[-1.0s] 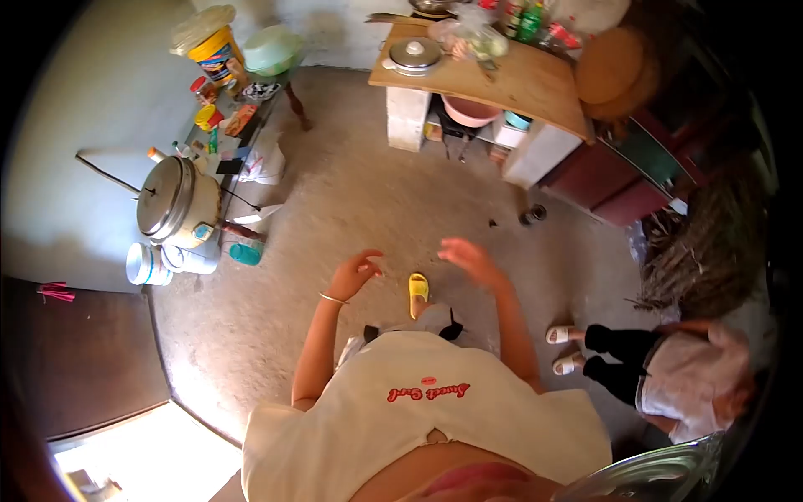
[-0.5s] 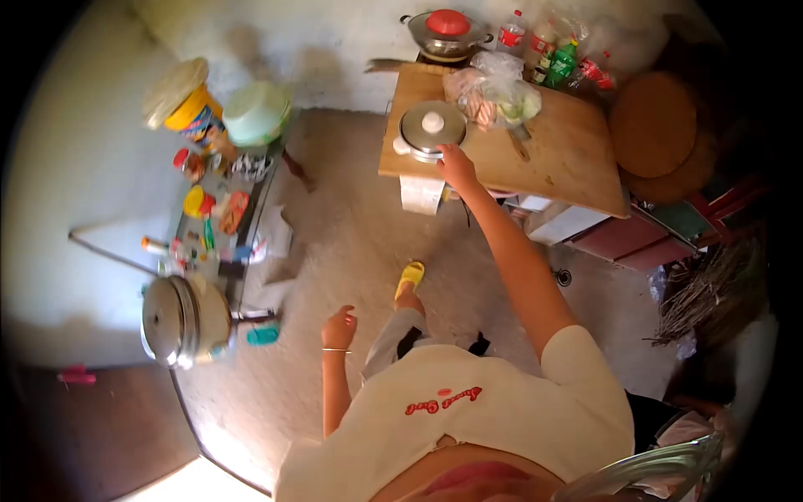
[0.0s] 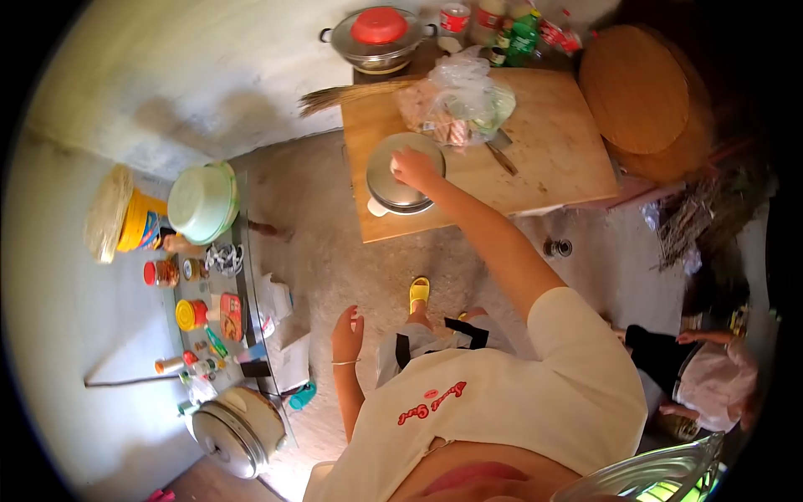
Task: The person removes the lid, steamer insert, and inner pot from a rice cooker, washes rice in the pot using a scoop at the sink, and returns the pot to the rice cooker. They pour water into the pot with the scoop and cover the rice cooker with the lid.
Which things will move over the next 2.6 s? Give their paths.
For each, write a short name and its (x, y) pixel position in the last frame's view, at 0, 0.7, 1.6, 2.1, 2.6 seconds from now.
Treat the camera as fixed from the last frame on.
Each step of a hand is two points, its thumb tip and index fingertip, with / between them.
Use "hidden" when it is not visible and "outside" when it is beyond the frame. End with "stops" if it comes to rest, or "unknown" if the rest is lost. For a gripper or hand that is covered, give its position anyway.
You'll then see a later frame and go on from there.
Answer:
steel rice cooker lid with white knob: (405, 169) (582, 380) outside outside outside
left hand: (361, 314)/(356, 302) (555, 322)/(557, 317) (608, 501)/(608, 501) outside outside
right hand: (403, 171)/(402, 153) (601, 393)/(594, 391) outside outside outside

